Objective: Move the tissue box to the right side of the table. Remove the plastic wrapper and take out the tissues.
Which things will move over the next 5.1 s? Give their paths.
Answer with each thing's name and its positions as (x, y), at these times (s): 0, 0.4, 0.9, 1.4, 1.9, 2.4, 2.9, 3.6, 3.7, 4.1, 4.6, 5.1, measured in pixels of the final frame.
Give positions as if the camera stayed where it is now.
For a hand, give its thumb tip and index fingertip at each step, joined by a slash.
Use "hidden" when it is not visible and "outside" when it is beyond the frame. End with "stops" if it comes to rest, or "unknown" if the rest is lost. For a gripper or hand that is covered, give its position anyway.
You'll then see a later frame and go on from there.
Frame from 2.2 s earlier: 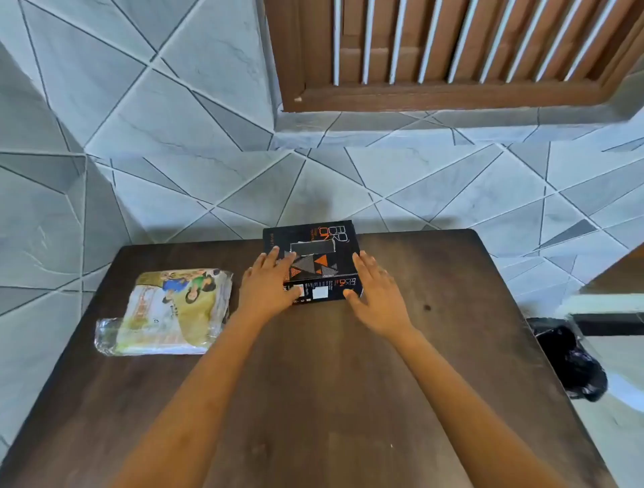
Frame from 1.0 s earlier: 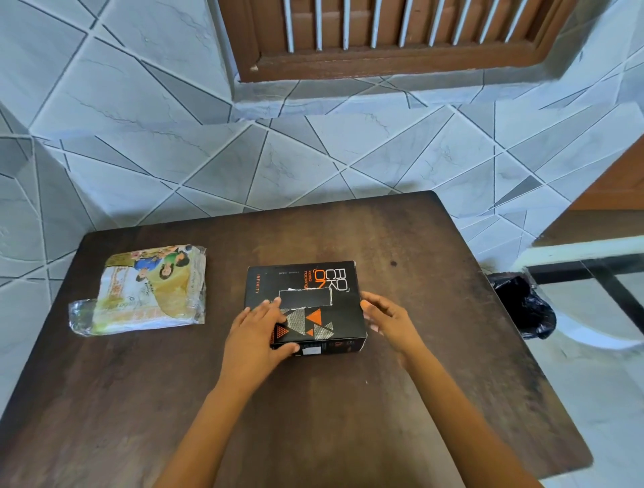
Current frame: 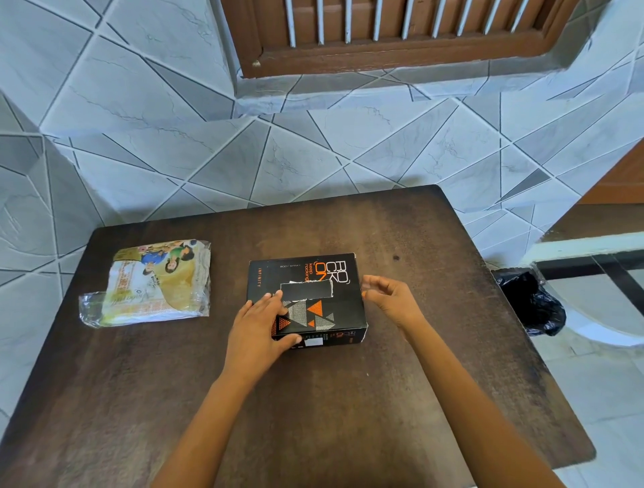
black cardboard tissue box: (307, 300) (308, 299) (308, 299) (312, 270) stops
printed plastic wrapper: (154, 284) (154, 284) (154, 284) (154, 284) (155, 283) (159, 298) (182, 379) (283, 404) (301, 407) (325, 403) (324, 402) (333, 400)
stack of white tissues with orange border: (157, 284) (157, 284) (157, 284) (157, 284) (158, 283) (160, 297) (182, 379) (283, 405) (301, 408) (325, 404) stops
left hand: (301, 331)/(285, 297) (302, 330)/(283, 294) (300, 329)/(280, 291) (295, 301)/(292, 270) (179, 306)/(164, 284) (171, 328)/(161, 304) (161, 368)/(161, 341) (252, 429)/(246, 392) (270, 432)/(263, 393) (313, 438)/(310, 392) (326, 435)/(323, 390) (324, 434)/(320, 388)
right hand: (364, 295)/(358, 280) (399, 296)/(392, 271) (374, 293)/(377, 283) (342, 294)/(334, 269) (266, 331)/(258, 316) (237, 380)/(236, 350) (182, 426)/(201, 370) (305, 438)/(317, 374) (326, 445)/(335, 378) (355, 428)/(356, 388) (366, 441)/(366, 433) (407, 388)/(419, 352)

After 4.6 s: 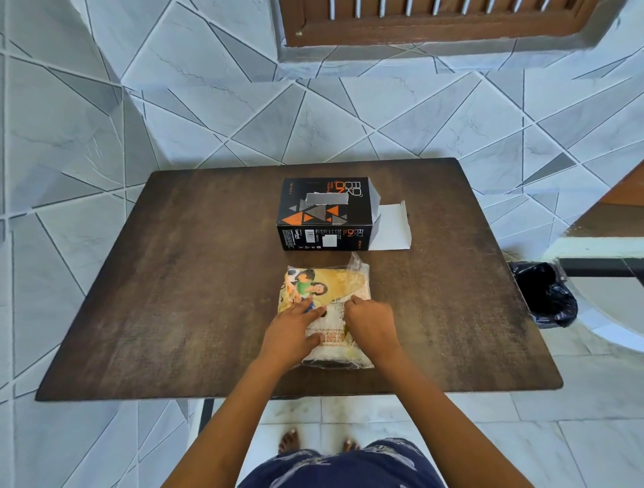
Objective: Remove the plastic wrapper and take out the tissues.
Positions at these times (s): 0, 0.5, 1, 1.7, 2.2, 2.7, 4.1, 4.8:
printed plastic wrapper: (325, 314) (330, 313) (332, 312) (338, 315) (338, 315) (340, 315) (335, 311) (328, 312)
left hand: (323, 331)/(325, 301) (321, 330)/(323, 299) (320, 325)/(316, 288) (318, 323)/(315, 287) (318, 324)/(315, 289) (318, 323)/(315, 288) (278, 306)/(280, 287) (273, 302)/(281, 305)
right hand: (356, 344)/(356, 334) (394, 301)/(408, 273) (379, 320)/(386, 298) (407, 328)/(410, 321) (417, 325)/(416, 323) (402, 299)/(404, 299) (381, 303)/(372, 312) (337, 306)/(343, 308)

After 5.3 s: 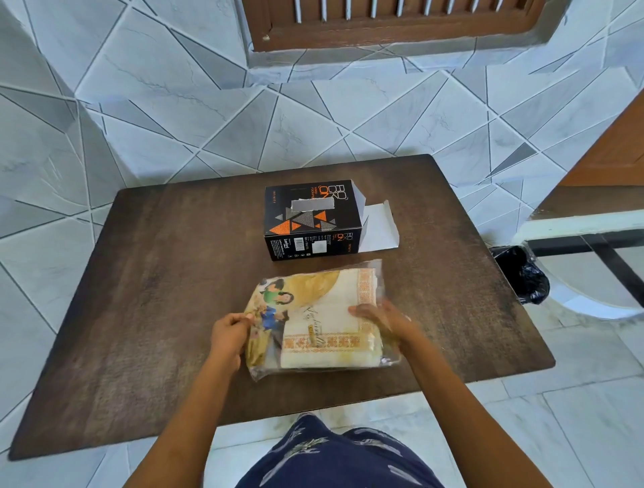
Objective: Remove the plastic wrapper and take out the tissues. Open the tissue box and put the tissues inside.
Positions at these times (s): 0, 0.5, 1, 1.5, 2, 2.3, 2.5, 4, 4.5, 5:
black cardboard tissue box: (314, 219) (314, 219) (314, 219) (314, 219) (314, 219) (314, 219) (314, 219) (315, 214) (332, 234) (323, 245)
printed plastic wrapper: (312, 321) (276, 323) (216, 321) (167, 337) (162, 367) (163, 356) (146, 359) (169, 333) stops
stack of white tissues with orange border: (331, 318) (340, 313) (346, 285) (249, 280) (174, 305) (198, 314) (173, 310) (193, 296) stops
left hand: (251, 317)/(255, 320) (245, 324)/(238, 319) (172, 338)/(155, 354) (171, 368)/(159, 369) (158, 382)/(148, 374) (154, 378)/(148, 376) (154, 381)/(149, 385) (295, 233)/(284, 216) (292, 225)/(297, 212) (327, 278)/(300, 233)
right hand: (350, 311)/(346, 304) (358, 306)/(352, 292) (366, 281)/(356, 264) (277, 265)/(269, 256) (198, 296)/(205, 285) (226, 308)/(234, 297) (204, 299)/(214, 288) (349, 221)/(355, 218) (333, 276)/(326, 277) (363, 262)/(359, 242)

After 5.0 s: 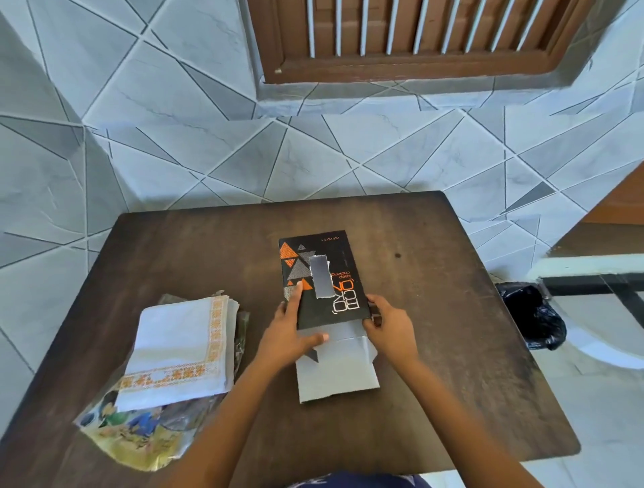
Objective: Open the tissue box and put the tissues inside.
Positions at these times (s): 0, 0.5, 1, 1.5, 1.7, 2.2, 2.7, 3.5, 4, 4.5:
black cardboard tissue box: (324, 292) (321, 290) (328, 285) (324, 291) (321, 294) (320, 280) (313, 279) (318, 282) stops
stack of white tissues with orange border: (181, 351) (181, 351) (181, 351) (181, 351) (181, 351) (181, 351) (181, 351) (174, 352) (178, 350) (152, 303)
left hand: (326, 333)/(299, 280) (278, 278)/(281, 253) (288, 260)/(280, 249) (281, 265)/(276, 246) (290, 298)/(280, 246) (290, 291)/(279, 252) (267, 292)/(252, 261) (133, 357)/(135, 371) (149, 349)/(156, 355) (113, 342)/(88, 295)
right hand: (366, 316)/(363, 292) (362, 264)/(364, 257) (369, 252)/(381, 238) (358, 276)/(365, 249) (350, 311)/(359, 249) (339, 294)/(363, 242) (319, 284)/(344, 239) (199, 353)/(218, 335) (199, 342)/(221, 335) (171, 270)/(172, 274)

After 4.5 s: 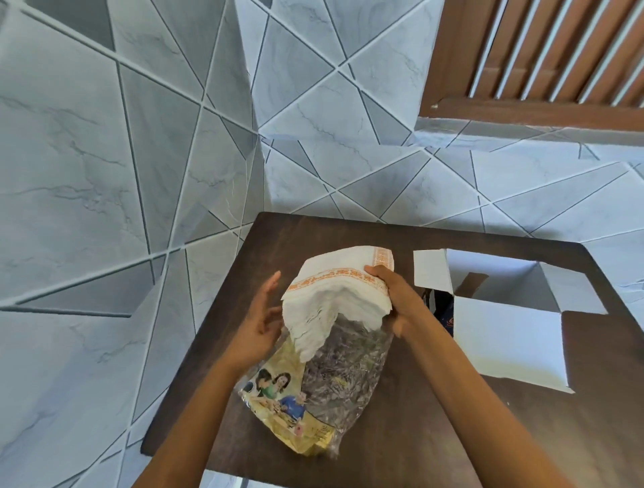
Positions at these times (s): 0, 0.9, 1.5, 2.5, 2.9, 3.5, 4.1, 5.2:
stack of white tissues with orange border: (335, 294) (345, 265) (432, 216) (565, 209) (556, 234) (553, 240) (517, 247) (520, 255)
left hand: (291, 321)/(285, 275) (311, 276)/(278, 220) (401, 192)/(407, 148) (500, 181)/(486, 154) (513, 269)/(479, 213) (515, 283)/(477, 253) (492, 286)/(471, 236) (474, 286)/(469, 248)
right hand: (360, 268)/(352, 271) (371, 239)/(365, 249) (489, 202)/(449, 221) (578, 199)/(587, 177) (570, 229)/(571, 206) (533, 273)/(552, 223) (512, 283)/(522, 237) (532, 280)/(538, 248)

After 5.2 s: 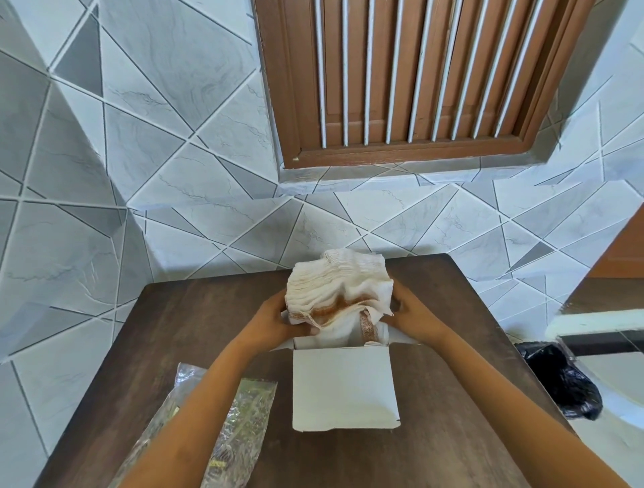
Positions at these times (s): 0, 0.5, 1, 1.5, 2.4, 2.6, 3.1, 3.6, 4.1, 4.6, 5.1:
stack of white tissues with orange border: (339, 297) (338, 306) (341, 318) (341, 331) (338, 334) (340, 336) (339, 330) (343, 329) (343, 331) (344, 336) (342, 348)
left hand: (318, 331)/(314, 293) (318, 325)/(317, 294) (319, 342)/(322, 302) (334, 338)/(340, 320) (315, 307)/(320, 318) (323, 306)/(323, 313) (329, 316)/(336, 298) (333, 338)/(333, 312) (328, 334)/(325, 319) (305, 329)/(300, 325) (312, 347)/(304, 333)
right hand: (366, 312)/(364, 283) (360, 338)/(356, 298) (364, 336)/(375, 322) (347, 344)/(343, 295) (363, 314)/(362, 316) (364, 312)/(362, 315) (354, 325)/(357, 306) (354, 342)/(353, 315) (363, 336)/(356, 321) (386, 329)/(396, 336) (378, 322)/(371, 303)

